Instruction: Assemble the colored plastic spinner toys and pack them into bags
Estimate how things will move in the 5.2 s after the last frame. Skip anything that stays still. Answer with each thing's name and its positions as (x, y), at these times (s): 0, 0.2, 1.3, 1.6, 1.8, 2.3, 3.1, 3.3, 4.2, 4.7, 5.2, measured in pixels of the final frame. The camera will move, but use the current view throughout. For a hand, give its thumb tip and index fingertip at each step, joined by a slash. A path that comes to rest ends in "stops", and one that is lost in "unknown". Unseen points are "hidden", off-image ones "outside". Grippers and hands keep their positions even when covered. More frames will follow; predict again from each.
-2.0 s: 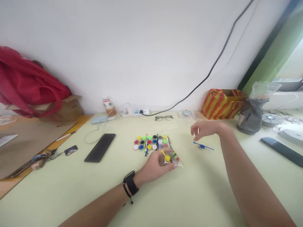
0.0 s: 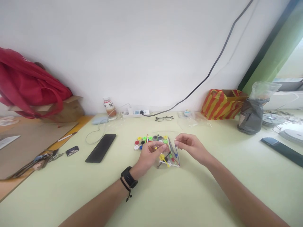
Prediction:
clear plastic bag of spinners: (168, 154) (170, 152) (172, 155) (174, 158) (175, 158) (170, 156) (166, 159) (166, 159) (167, 160) (167, 158) (168, 156)
assembled blue spinner: (176, 155) (179, 153) (182, 155) (183, 158) (182, 158) (179, 157) (175, 161) (175, 161) (176, 162) (175, 159) (176, 156)
left hand: (167, 145)/(167, 146) (161, 141)/(161, 143) (164, 143)/(164, 145) (167, 146)/(166, 146) (168, 148)/(165, 146) (164, 144)/(162, 142) (157, 138)/(159, 140) (161, 143)/(159, 138) (161, 144)/(161, 143) stops
right hand: (175, 143)/(176, 146) (177, 140)/(177, 143) (171, 150)/(172, 143) (171, 144)/(171, 146) (175, 141)/(174, 143) (177, 143)/(178, 144) (178, 140)/(174, 144) (174, 143)/(174, 139) (174, 143)/(172, 143) stops

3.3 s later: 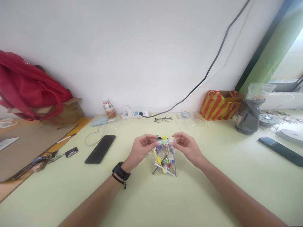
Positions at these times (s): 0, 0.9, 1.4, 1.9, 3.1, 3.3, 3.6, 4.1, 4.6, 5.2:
clear plastic bag of spinners: (164, 160) (165, 160) (165, 158) (166, 156) (164, 155) (163, 151) (164, 153) (164, 161) (168, 165) (173, 175)
assembled blue spinner: (173, 161) (174, 162) (173, 160) (174, 156) (172, 155) (171, 150) (172, 153) (173, 161) (177, 166) (183, 175)
left hand: (159, 144)/(158, 139) (159, 144)/(159, 143) (159, 145)/(159, 141) (158, 145)/(158, 142) (159, 144)/(158, 144) (157, 143)/(158, 142) (160, 145)/(160, 142) (165, 150)/(165, 150) (165, 151)/(163, 155) (169, 159)/(168, 162)
right hand: (172, 143)/(172, 139) (172, 144)/(170, 144) (171, 143)/(170, 142) (173, 143)/(171, 143) (172, 142)/(171, 143) (174, 142)/(172, 143) (173, 144)/(171, 142) (168, 149)/(167, 151) (174, 153)/(177, 157) (174, 159)/(176, 163)

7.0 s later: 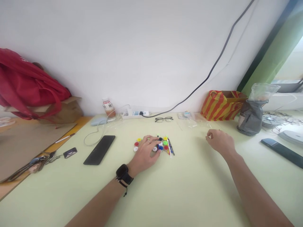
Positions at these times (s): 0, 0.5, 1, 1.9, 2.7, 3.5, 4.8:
clear plastic bag of spinners: (213, 142) (218, 138) stops
blue plastic stick: (171, 147) (171, 147) hidden hidden hidden (173, 140) (167, 163)
blue plastic disc: (161, 148) (162, 149) (161, 150) hidden hidden hidden (158, 135)
black plastic stick: hidden hidden hidden hidden (172, 139) (180, 134) (183, 137)
left hand: (160, 150)/(164, 144) (161, 152)/(165, 149) (161, 150)/(165, 150) (162, 150)/(164, 150) (164, 152)/(158, 149) (165, 149)/(161, 142) (159, 138)/(159, 139)
right hand: (210, 139)/(208, 139) (175, 149)/(175, 150) (176, 147)/(171, 147) (178, 144)/(176, 146) (180, 143)/(173, 142) (178, 143)/(173, 144) (164, 163)/(163, 160)

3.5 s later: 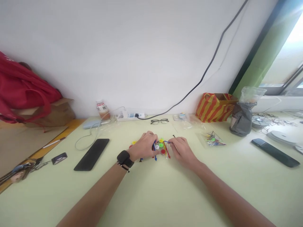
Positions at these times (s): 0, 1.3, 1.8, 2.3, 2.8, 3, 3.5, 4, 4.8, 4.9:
blue plastic stick: (169, 143) (163, 167) (163, 163) (163, 164) (164, 162) (163, 163) (163, 164) (165, 158) (171, 146) (171, 146)
blue plastic disc: hidden (154, 138) (149, 134) (151, 138) (150, 136) (151, 138) (151, 139) (152, 135) (157, 152) (157, 153)
left hand: (160, 152)/(157, 145) (155, 141)/(154, 141) (151, 140)/(151, 138) (154, 141)/(153, 141) (153, 140)/(152, 140) (154, 141)/(153, 141) (155, 141)/(153, 141) (155, 135)/(154, 139) (161, 156)/(161, 151) (161, 156)/(161, 151)
right hand: (173, 145)/(169, 146) (160, 166)/(158, 163) (161, 163)/(156, 157) (161, 163)/(158, 158) (161, 161)/(162, 159) (162, 161)/(162, 160) (162, 161)/(162, 159) (162, 160)/(162, 156) (174, 147)/(171, 155) (174, 147)/(172, 155)

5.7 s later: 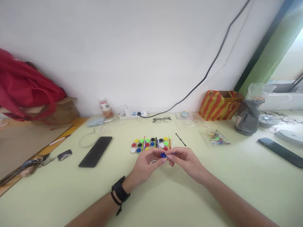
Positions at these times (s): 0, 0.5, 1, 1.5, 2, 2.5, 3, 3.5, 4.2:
left hand: (166, 161)/(167, 153) (166, 161)/(166, 156) (165, 161)/(165, 161) (164, 160)/(164, 154) stops
right hand: (168, 156)/(166, 157) (168, 156)/(167, 157) (169, 157)/(167, 155) (174, 155)/(170, 141) (169, 160)/(172, 159) (170, 157)/(167, 151) (173, 155)/(181, 172) (168, 160)/(168, 154) (169, 158)/(170, 156)

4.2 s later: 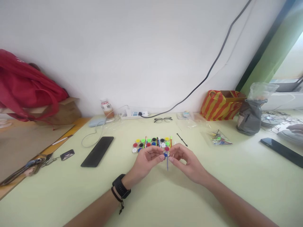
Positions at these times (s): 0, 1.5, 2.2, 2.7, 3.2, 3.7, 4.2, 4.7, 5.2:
blue plastic stick: (167, 156) (198, 141) stops
blue plastic disc: (166, 155) (198, 140) stops
red plastic disc: (167, 149) (167, 149) (167, 161) (163, 156) (163, 153) (165, 155) (166, 158) (166, 158) (162, 155)
red plastic stick: (171, 144) (171, 144) (174, 150) (179, 146) (180, 148) (170, 156) (166, 157) (167, 158) (164, 156)
left hand: (165, 157)/(164, 153) (167, 167)/(173, 152) (166, 163)/(170, 162) (166, 159)/(165, 158) (166, 158)/(164, 152) (168, 161)/(166, 153) (168, 161)/(170, 157) (169, 162)/(171, 157) (166, 160)/(161, 157)
right hand: (171, 158)/(171, 156) (195, 141)/(195, 141) (177, 149)/(175, 152) (182, 147)/(179, 147) (178, 147)/(177, 149) (175, 155)/(173, 158) (172, 158)/(173, 161) (171, 159)/(171, 161) (167, 160)/(165, 154)

